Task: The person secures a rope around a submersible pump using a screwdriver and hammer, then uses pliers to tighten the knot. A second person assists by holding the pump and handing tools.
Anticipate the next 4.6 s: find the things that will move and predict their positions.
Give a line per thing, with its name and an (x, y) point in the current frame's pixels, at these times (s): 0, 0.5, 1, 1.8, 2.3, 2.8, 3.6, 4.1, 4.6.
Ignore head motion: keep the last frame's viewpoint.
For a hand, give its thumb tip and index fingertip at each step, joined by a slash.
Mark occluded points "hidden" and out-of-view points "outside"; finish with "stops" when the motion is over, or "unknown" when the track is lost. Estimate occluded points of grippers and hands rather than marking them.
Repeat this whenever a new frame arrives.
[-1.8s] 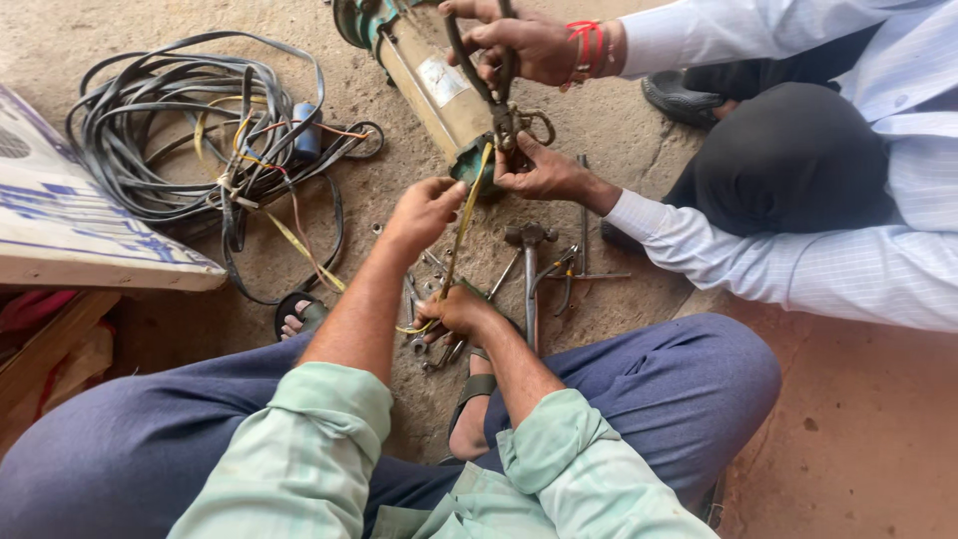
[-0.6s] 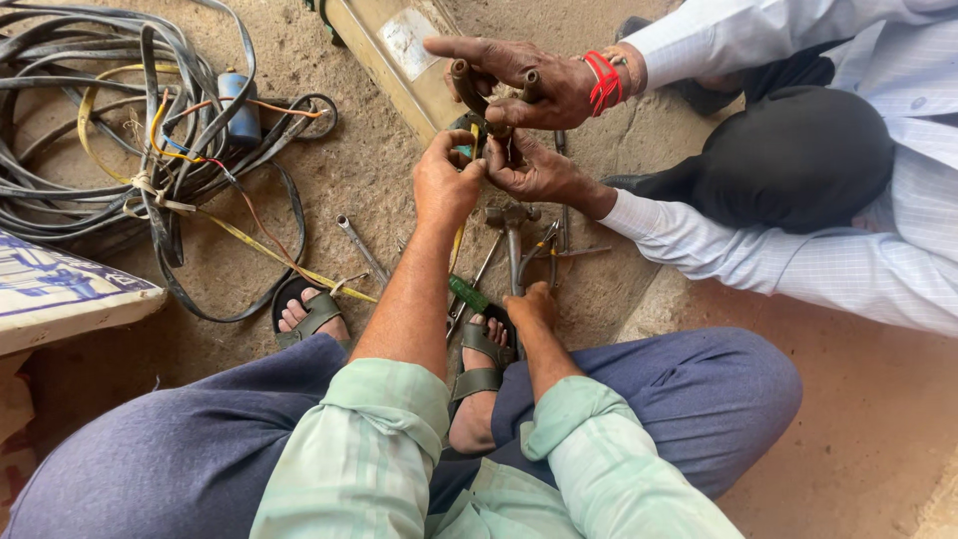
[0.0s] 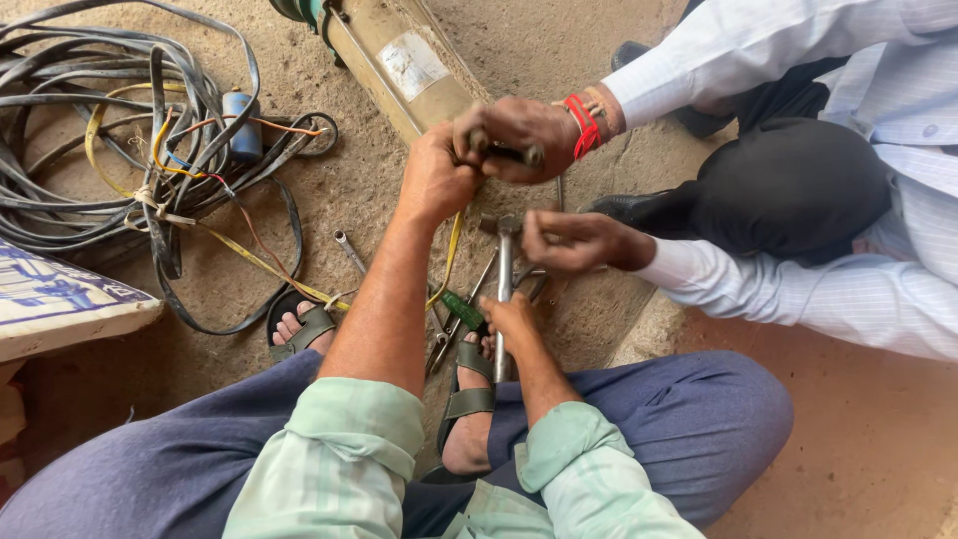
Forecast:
steel ball-peen hammer: (504, 280) (505, 281) (517, 277) (593, 189) (576, 209) (578, 216) (560, 217) (556, 219) (562, 225)
green and beige submersible pump: (395, 60) (395, 60) (396, 37) (387, 41) (393, 47) (391, 47) stops
knotted beige rope: (509, 116) (509, 116) (501, 106) (501, 113) (514, 142) (517, 139) (504, 154) (505, 160) (531, 157)
flat yellow cable: (451, 258) (466, 234) stops
left hand: (494, 159)/(485, 142) (530, 216)/(536, 147) (462, 122)/(482, 96) (488, 115)/(520, 80) (523, 146)/(542, 139) (521, 166)/(539, 143) (490, 173)/(502, 152) (502, 179)/(484, 160) (525, 153)/(530, 144)
right hand: (474, 289)/(488, 296) (480, 270)/(484, 273) (491, 303)/(502, 299) (576, 210)/(555, 225) (571, 226)/(544, 234) (575, 228)/(547, 240) (560, 224)/(532, 241) (556, 223)/(528, 241) (562, 228)/(535, 247)

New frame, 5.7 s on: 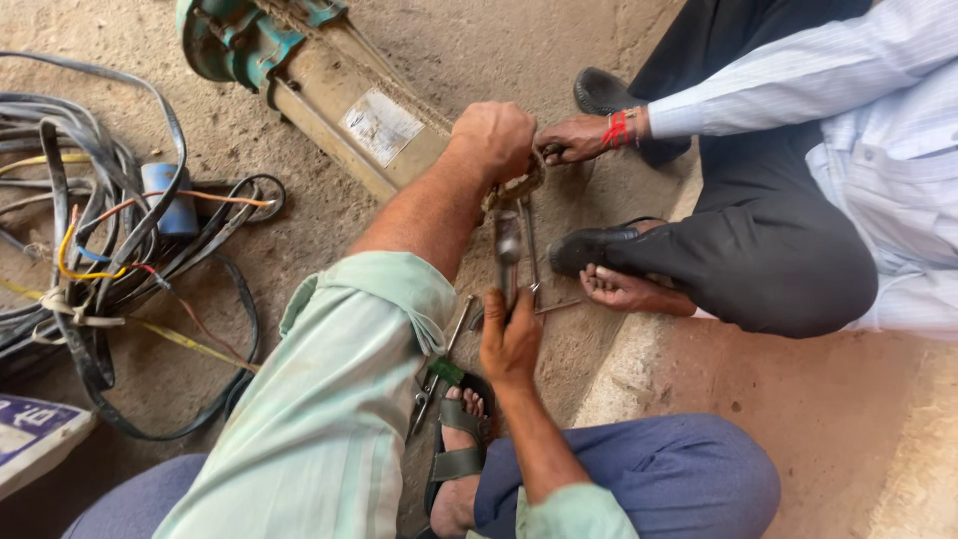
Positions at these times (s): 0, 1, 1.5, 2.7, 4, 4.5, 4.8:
steel ball-peen hammer: (509, 281) (541, 292) (504, 241) (535, 196) (512, 301) (491, 276) (488, 308)
knotted beige rope: (516, 180) (481, 154) (470, 164) (470, 157) (464, 169) stops
left hand: (519, 152)/(510, 144) (475, 122)/(472, 116) (469, 161)/(476, 105) (409, 166)/(418, 143) (476, 151)/(448, 148) (485, 155)/(446, 151) (488, 148)/(450, 143)
right hand: (496, 290)/(500, 298) (523, 304)/(504, 300) (499, 249)/(486, 272) (525, 210)/(523, 235) (500, 298)/(494, 291) (481, 287)/(500, 284) (482, 303)/(507, 286)

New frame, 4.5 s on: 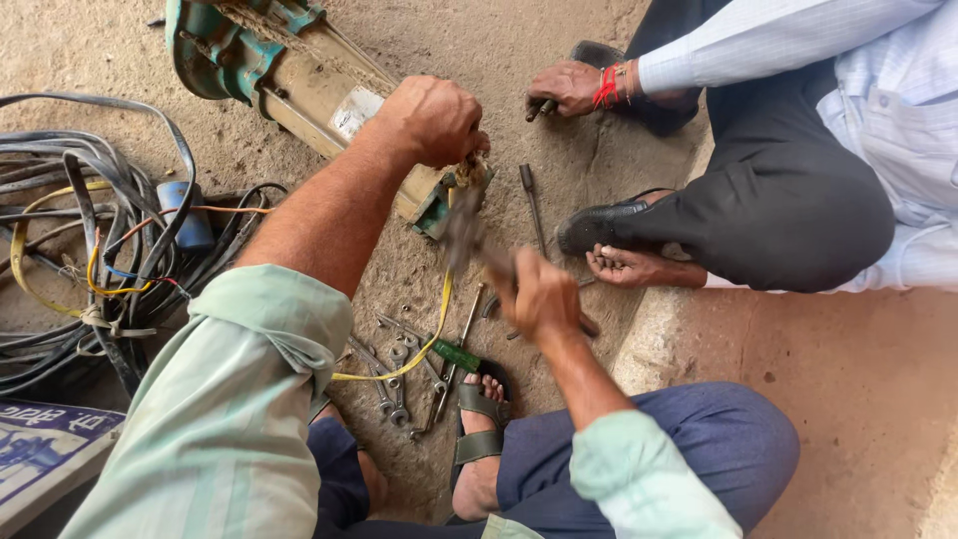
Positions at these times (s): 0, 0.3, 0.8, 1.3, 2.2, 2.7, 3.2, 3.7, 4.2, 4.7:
steel ball-peen hammer: (501, 264) (496, 296) (538, 245) (547, 252) (533, 239) (545, 220) (518, 316) (493, 328) stops
knotted beige rope: (470, 162) (471, 162) (477, 157) (477, 156) (470, 149) (470, 142) (462, 141) (450, 142) (448, 156) (452, 146)
left hand: (486, 144)/(447, 144) (488, 136)/(450, 135) (491, 128)/(455, 132) (492, 144)/(457, 141) (479, 127)/(457, 139) (465, 124)/(455, 126) (419, 130)/(434, 120) (424, 171)/(419, 156) (434, 166)/(436, 141) (442, 160)/(443, 142)
right hand: (493, 275)/(513, 271) (493, 291)/(518, 272) (520, 248)/(555, 246) (535, 247)/(569, 242) (518, 245)/(547, 246) (528, 216)/(558, 230) (498, 313)/(525, 317) (504, 289)/(535, 281) (510, 292)/(513, 294) (497, 272)/(493, 277)

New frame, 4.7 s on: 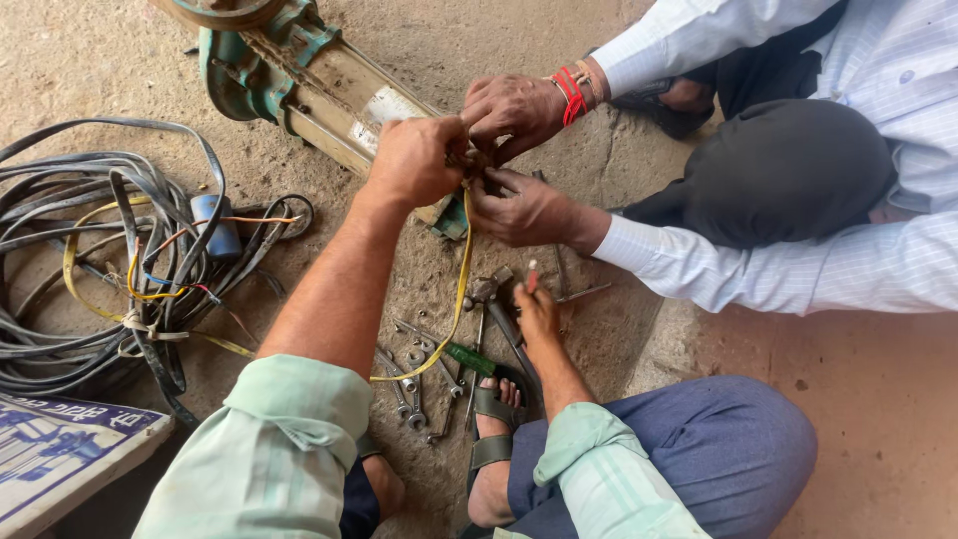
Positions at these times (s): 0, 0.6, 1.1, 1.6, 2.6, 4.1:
yellow and black handled pliers: (531, 284) (548, 298) (540, 304) (551, 273) (504, 210) (496, 224)
left hand: (458, 170)/(458, 152) (442, 158)/(432, 151) (450, 185)/(428, 132) (481, 198)/(456, 175) (465, 180)/(465, 162) (469, 187)/(463, 162)
right hand: (515, 278)/(511, 284) (541, 291)/(539, 296) (531, 276)/(525, 283) (526, 280)/(533, 259) (517, 238)/(525, 226) (490, 241)/(483, 248)

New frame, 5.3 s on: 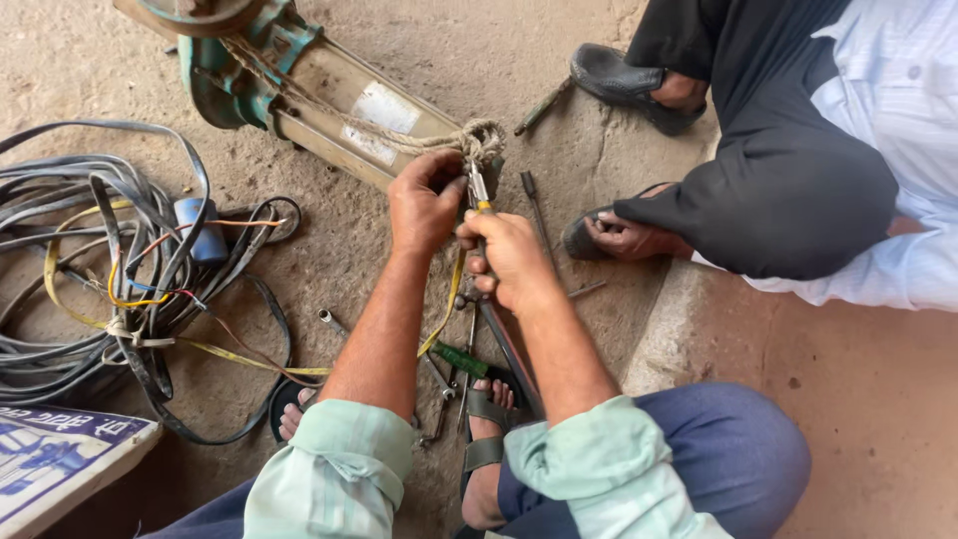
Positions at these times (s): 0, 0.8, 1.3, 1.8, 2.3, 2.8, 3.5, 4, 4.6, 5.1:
yellow and black handled pliers: (482, 207) (522, 187) (526, 299) stops
knotted beige rope: (477, 141) (471, 141) (470, 143) (466, 146) (491, 156) (480, 159) (484, 149) stops
left hand: (465, 176)/(460, 151) (452, 176)/(445, 141) (450, 164)/(455, 147) (458, 164)/(458, 125) (472, 151)/(498, 140) (471, 151)/(475, 151) (467, 158)/(470, 152) (468, 159)/(467, 147) (461, 157)/(465, 138) (455, 169)/(458, 159)
right hand: (471, 213)/(467, 232) (520, 186)/(527, 183) (513, 241)/(529, 233) (483, 150)/(459, 124) (499, 137)/(520, 117) (480, 156)/(489, 145) (492, 142)/(489, 125) (491, 149)/(483, 135) (477, 156)/(481, 150) (512, 160)/(506, 150)

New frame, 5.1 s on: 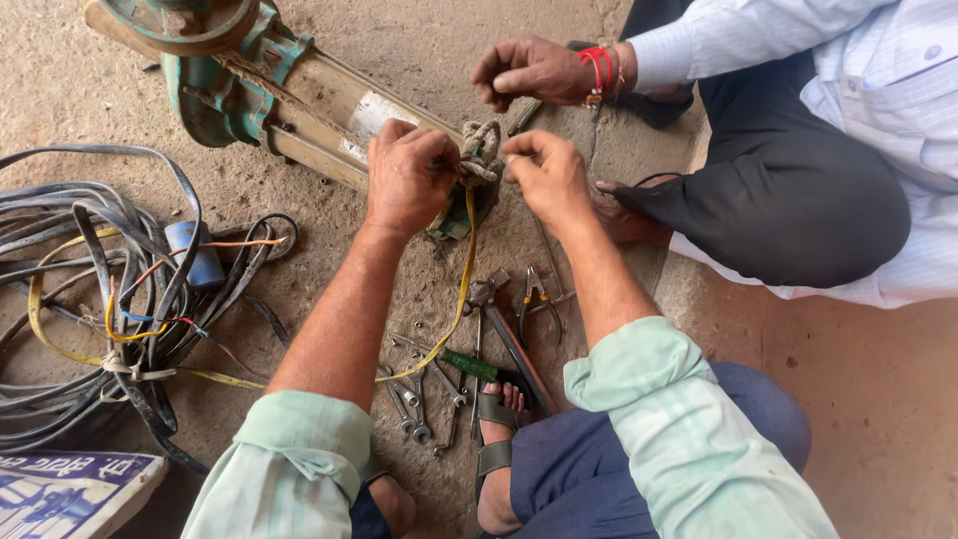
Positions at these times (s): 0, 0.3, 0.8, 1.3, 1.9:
left hand: (449, 172)/(452, 162) (451, 178)/(467, 150) (445, 158)/(453, 118) (442, 173)/(453, 160) (452, 163)/(447, 144)
right hand: (506, 159)/(499, 150) (487, 149)/(468, 136) (491, 133)/(490, 118) (480, 211)/(484, 205) (501, 124)/(510, 131)

